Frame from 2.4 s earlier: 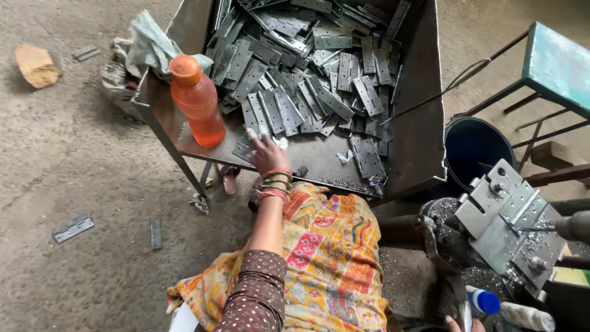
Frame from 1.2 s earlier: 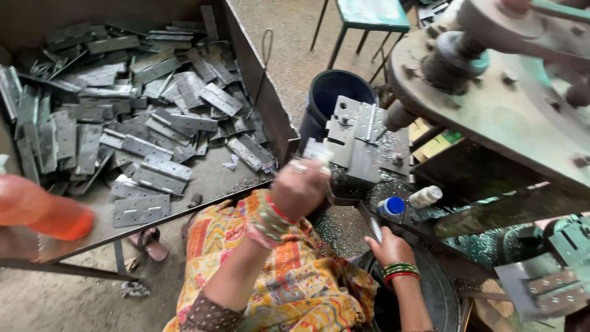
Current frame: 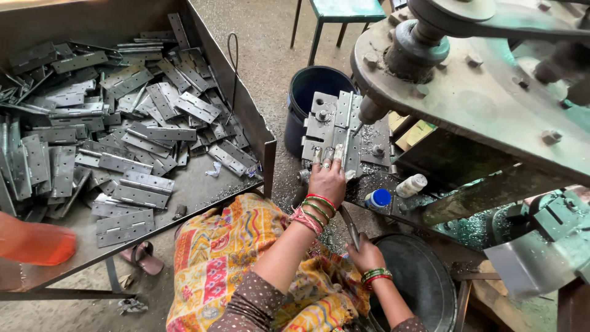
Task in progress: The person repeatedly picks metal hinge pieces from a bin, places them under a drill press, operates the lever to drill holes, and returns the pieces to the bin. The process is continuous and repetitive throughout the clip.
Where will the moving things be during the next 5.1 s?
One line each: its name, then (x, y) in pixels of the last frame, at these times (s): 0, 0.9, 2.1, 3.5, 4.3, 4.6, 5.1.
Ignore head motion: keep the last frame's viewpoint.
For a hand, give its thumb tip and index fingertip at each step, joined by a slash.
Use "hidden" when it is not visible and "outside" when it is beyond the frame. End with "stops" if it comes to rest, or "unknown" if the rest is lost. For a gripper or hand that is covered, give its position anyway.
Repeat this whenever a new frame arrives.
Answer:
steel hinge: (345, 153) (346, 132) (345, 120) (321, 145) (347, 150) (346, 148) (345, 136)
metal drill press lever: (350, 227) (359, 216) (357, 219) (357, 217) (357, 217) (351, 225) (357, 218)
left hand: (340, 177)/(338, 170) (342, 159)/(339, 156) (339, 148)/(336, 148) (347, 151)/(345, 145) (351, 176)/(340, 163) (347, 176)/(338, 164) (344, 158)/(338, 150)
right hand: (346, 243)/(359, 244) (354, 233)/(370, 231) (353, 233)/(368, 235) (351, 230)/(367, 234) (353, 232)/(369, 234) (347, 242)/(359, 241) (353, 232)/(369, 232)

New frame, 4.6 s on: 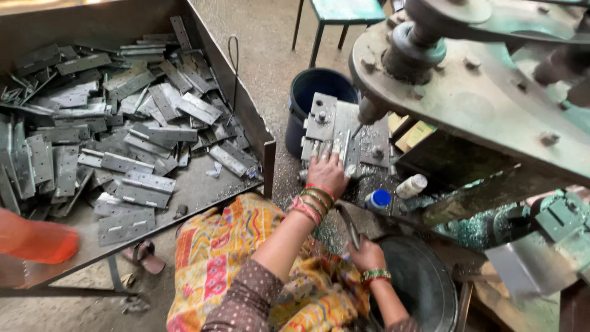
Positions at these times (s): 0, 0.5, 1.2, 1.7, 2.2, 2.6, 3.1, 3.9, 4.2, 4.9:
steel hinge: (345, 149) (345, 138) (347, 128) (346, 125) (348, 114) stops
steel hinge: (146, 189) (146, 189) (146, 189) (146, 189) (146, 189) (146, 189) (143, 174) (144, 183) (154, 165) (341, 161)
metal drill press lever: (350, 226) (357, 220) (356, 224) (357, 216) (353, 230) (372, 211) (384, 206) (379, 208) (369, 218) (358, 220)
left hand: (347, 177)/(337, 165) (343, 159)/(338, 152) (344, 156)/(340, 153) (340, 155)/(340, 139) (341, 159)/(340, 153) (214, 173)/(200, 167) (159, 181)/(138, 181) (148, 188)/(128, 188) (164, 167)/(142, 164) (339, 173)/(334, 155)
right hand: (347, 243)/(358, 243) (352, 234)/(368, 233) (350, 237)/(365, 239) (353, 232)/(369, 232) (350, 246)/(360, 247) (367, 225)/(382, 229) (376, 224)/(389, 217) (372, 226)/(384, 223) (360, 229)/(375, 233) (352, 235)/(369, 235)

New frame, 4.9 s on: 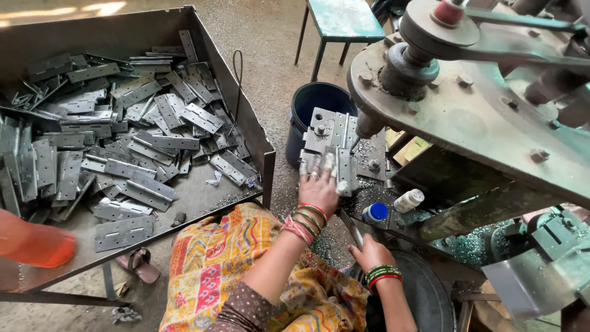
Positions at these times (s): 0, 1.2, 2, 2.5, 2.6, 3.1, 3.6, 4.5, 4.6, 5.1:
steel hinge: (337, 172) (338, 156) (341, 154) (342, 147) (344, 145) (344, 140) (343, 133) (351, 173) (341, 165) (322, 159)
metal drill press lever: (354, 231) (354, 228) (355, 230) (353, 231) (355, 228) (353, 235) (346, 241) (352, 230) stops
left hand: (335, 183)/(331, 166) (338, 185)/(335, 178) (340, 178)/(336, 174) (338, 176)/(335, 171) (339, 173)/(337, 168) (338, 171)/(337, 167) (337, 159)/(335, 160) (356, 180)/(344, 174) (352, 170)/(347, 171) (309, 166)/(304, 147)
right hand: (348, 246)/(365, 246) (349, 243)/(366, 243) (349, 245)/(365, 247) (347, 247)/(364, 247) (350, 243)/(367, 243) (345, 250)/(362, 251) (341, 255)/(353, 256) (345, 242)/(363, 245) stops

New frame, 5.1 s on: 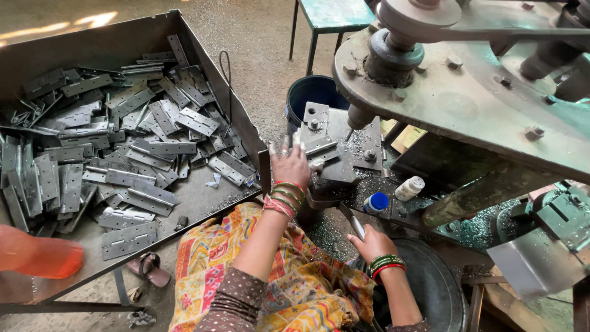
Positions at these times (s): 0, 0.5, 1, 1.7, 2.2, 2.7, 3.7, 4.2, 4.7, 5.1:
steel hinge: (318, 152) (337, 155) (337, 155) (337, 146) (337, 142) (339, 132) (338, 120) stops
steel hinge: (129, 241) (129, 241) (129, 241) (129, 241) (129, 241) (129, 241) (129, 241) (129, 241) (132, 227) (163, 221)
metal drill press lever: (355, 223) (355, 223) (350, 233) (350, 231) (351, 232) (350, 234) (358, 230) (375, 210) (394, 207) (381, 208)
left hand: (306, 161)/(300, 142) (338, 173)/(333, 165) (337, 178)/(332, 170) (336, 168)/(332, 163) (336, 170)/(332, 164) (339, 160)/(336, 157) (333, 178)/(336, 174) (183, 201)/(167, 195) (140, 226)/(113, 221) (144, 229)/(146, 225)
right hand: (349, 236)/(366, 239) (352, 236)/(368, 236) (348, 250)/(360, 249) (348, 248)/(361, 249) (346, 249)/(360, 248) (348, 244)/(361, 248) (353, 247)/(368, 254) (369, 226)/(385, 228) (386, 224)/(397, 213) (374, 227)/(388, 223)

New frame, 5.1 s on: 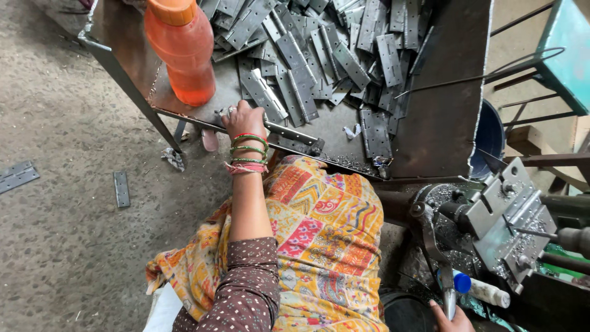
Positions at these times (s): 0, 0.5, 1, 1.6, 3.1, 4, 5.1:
steel hinge: (288, 139) hidden hidden (504, 264) (503, 235) (518, 225) (500, 293)
metal drill press lever: (447, 290) hidden hidden (427, 287) (404, 280) (412, 283) (425, 286)
left hand: (258, 122)/(261, 119) (306, 117)/(315, 109) (313, 131)/(313, 132) (470, 277)/(484, 269) (470, 242)/(467, 232) (473, 236)/(469, 227) (468, 288)/(476, 279)

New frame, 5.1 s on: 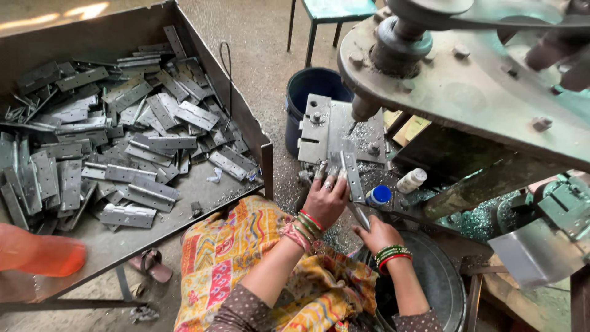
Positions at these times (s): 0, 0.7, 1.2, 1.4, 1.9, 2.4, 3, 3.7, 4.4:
steel hinge: (345, 177) (327, 156) (339, 162) (341, 148) (343, 145) (343, 138) (345, 129) (345, 126) (344, 119)
metal drill press lever: (360, 216) (357, 216) (357, 214) (358, 215) (354, 224) (354, 226) (357, 221) (354, 226) (354, 228)
left hand: (346, 192)/(344, 181) (334, 154)/(334, 150) (344, 187)/(335, 171) (347, 167)/(337, 156) (339, 171)/(335, 163) (340, 161)/(337, 154) (343, 155)/(340, 151) (341, 158)/(340, 156) (339, 152)/(337, 151)
right hand: (354, 227)/(371, 227) (351, 228)/(369, 231) (351, 228)/(368, 229) (353, 229)/(370, 232) (349, 241)/(364, 241) (351, 241)/(362, 242) (353, 237)/(369, 242) (349, 241)/(360, 242) (350, 244)/(362, 245)

